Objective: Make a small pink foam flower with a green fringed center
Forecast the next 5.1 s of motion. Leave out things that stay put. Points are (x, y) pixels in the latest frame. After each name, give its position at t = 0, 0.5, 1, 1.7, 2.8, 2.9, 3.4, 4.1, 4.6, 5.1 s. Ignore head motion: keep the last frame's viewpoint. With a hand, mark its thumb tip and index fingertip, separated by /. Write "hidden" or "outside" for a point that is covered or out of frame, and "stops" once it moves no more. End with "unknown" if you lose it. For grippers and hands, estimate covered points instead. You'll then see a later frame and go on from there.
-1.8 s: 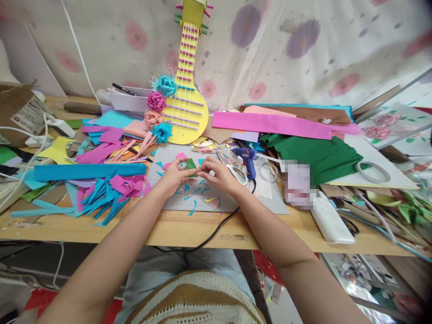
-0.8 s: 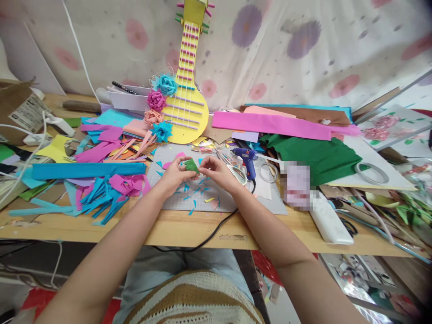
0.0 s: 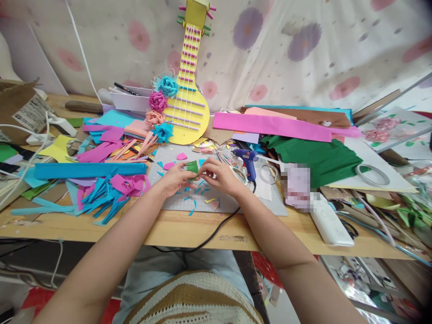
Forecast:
left hand: (197, 175)/(195, 165) (199, 170)/(192, 159) (199, 172)/(191, 159) (198, 173)/(197, 160) (197, 172)/(192, 160) (197, 173)/(193, 160) (199, 170)/(190, 160) (201, 173)/(192, 157) (201, 170)/(191, 157) (195, 171)/(191, 161)
right hand: (202, 175)/(199, 176) (200, 172)/(200, 173) (200, 173)/(201, 172) (202, 173)/(199, 174) (201, 173)/(198, 173) (202, 172)/(198, 173) (200, 173)/(198, 174) (199, 171)/(201, 171) (198, 170)/(205, 165) (197, 172)/(198, 172)

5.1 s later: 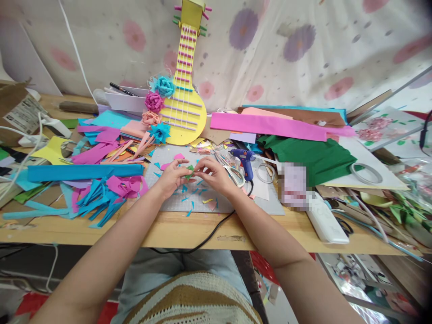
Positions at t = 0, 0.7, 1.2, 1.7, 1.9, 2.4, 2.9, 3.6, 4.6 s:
left hand: (193, 172)/(188, 162) (196, 169)/(188, 157) (198, 171)/(188, 158) (196, 171)/(187, 159) (196, 172)/(189, 160) (192, 174)/(191, 163) (191, 161)/(190, 160) (199, 174)/(198, 171) (197, 167)/(194, 168)
right hand: (194, 173)/(195, 173) (195, 171)/(196, 172) (195, 169)/(198, 167) (195, 171)/(196, 170) (195, 173)/(194, 171) (194, 177)/(195, 174) (199, 164)/(202, 168) (198, 173)/(199, 174) (195, 167)/(198, 169)

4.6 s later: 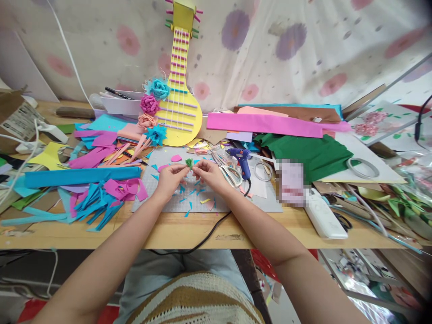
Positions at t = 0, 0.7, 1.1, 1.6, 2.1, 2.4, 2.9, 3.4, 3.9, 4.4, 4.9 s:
green fringed foam strip: (189, 164) (186, 162) (187, 161) (186, 161) (187, 161) (185, 163) (189, 159) (192, 162) (187, 164) (181, 159) (182, 161)
blue hot glue gun: (241, 157) (241, 157) (241, 157) (241, 157) (241, 157) (241, 157) (241, 157) (241, 157) (241, 157) (241, 157) (247, 149)
left hand: (193, 168)/(190, 169) (190, 166)/(187, 169) (191, 166)/(189, 167) (190, 166)/(188, 169) (193, 166)/(189, 169) (190, 166)/(187, 171) (192, 164)/(191, 165) (197, 167)/(195, 168) (193, 165)/(190, 170) (186, 162)/(182, 169) (186, 164)/(181, 172)
right hand: (191, 168)/(195, 170) (189, 168)/(190, 170) (191, 168)/(192, 172) (191, 168)/(193, 167) (192, 167)/(191, 168) (190, 168)/(189, 171) (193, 164)/(193, 165) (195, 167)/(198, 167) (190, 169)/(194, 171) (238, 169)/(249, 170) (236, 158)/(234, 162)

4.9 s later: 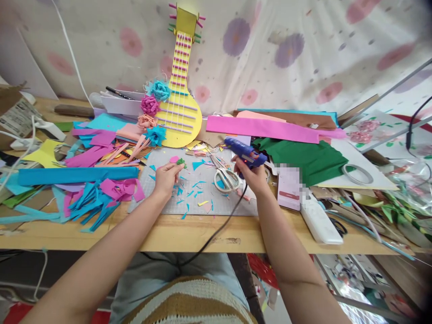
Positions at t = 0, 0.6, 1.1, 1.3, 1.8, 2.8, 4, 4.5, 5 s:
blue hot glue gun: (246, 152) (212, 170) (211, 170) (211, 170) (211, 171) (245, 155) (241, 161) stops
right hand: (234, 161)/(233, 164) (208, 177)/(209, 177) (207, 177)/(209, 177) (207, 177)/(207, 177) (207, 178)/(208, 177) (239, 160)/(240, 165) (190, 167)/(191, 166) stops

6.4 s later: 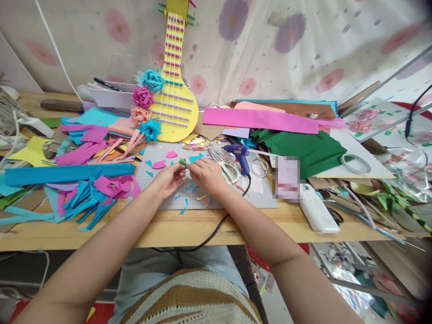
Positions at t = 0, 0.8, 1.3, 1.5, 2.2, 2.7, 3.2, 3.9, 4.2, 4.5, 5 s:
green fringed foam strip: (184, 163) (183, 160) (185, 161) (191, 157) (185, 157) (184, 157) (157, 146) (146, 147) (149, 147) (148, 147) (159, 152)
left hand: (184, 167)/(184, 167) (189, 161)/(186, 167) (191, 162)/(188, 169) (194, 165)/(193, 165) (192, 163)/(191, 162) (193, 164)/(190, 163) (165, 151)/(159, 155) (158, 149)/(155, 150) (160, 151)/(156, 154) (160, 150)/(150, 156) (167, 156)/(160, 159)
right hand: (191, 168)/(190, 172) (190, 166)/(190, 162) (191, 165)/(190, 167) (194, 161)/(195, 163) (188, 161)/(192, 165) (188, 163)/(189, 166) (202, 159)/(206, 163) (200, 163)/(204, 174) (200, 163)/(204, 174) (195, 164)/(196, 171) (191, 168)/(193, 171)

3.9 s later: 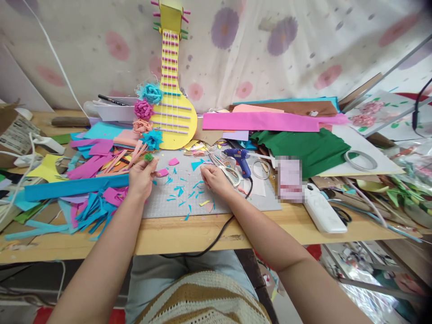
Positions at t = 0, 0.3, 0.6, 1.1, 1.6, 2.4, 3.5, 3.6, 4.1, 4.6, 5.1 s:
green fringed foam strip: (149, 158) (152, 158) (151, 157) (161, 162) (146, 159) (142, 154) (174, 159) (175, 161) (184, 159) (181, 164) (184, 164)
pink foam petal: (162, 173) (162, 173) (162, 173) (162, 173) (162, 173) (163, 171) (183, 171) stops
left hand: (160, 159)/(157, 160) (162, 160)/(158, 163) (162, 160)/(153, 166) (169, 165)/(163, 168) (156, 159)/(149, 166) (153, 156)/(146, 163) (179, 162)/(180, 163) (180, 163)/(182, 163) (175, 160)/(175, 163) (186, 167)/(185, 169) (183, 166)/(178, 163)
right hand: (201, 169)/(205, 180) (201, 169)/(206, 180) (196, 171)/(198, 177) (193, 175)/(195, 177) (173, 170)/(167, 167) (165, 174)/(159, 167) (188, 166)/(187, 165) (184, 166)/(184, 167) (187, 164)/(189, 168) (185, 167)/(188, 171) (188, 167)/(191, 171)

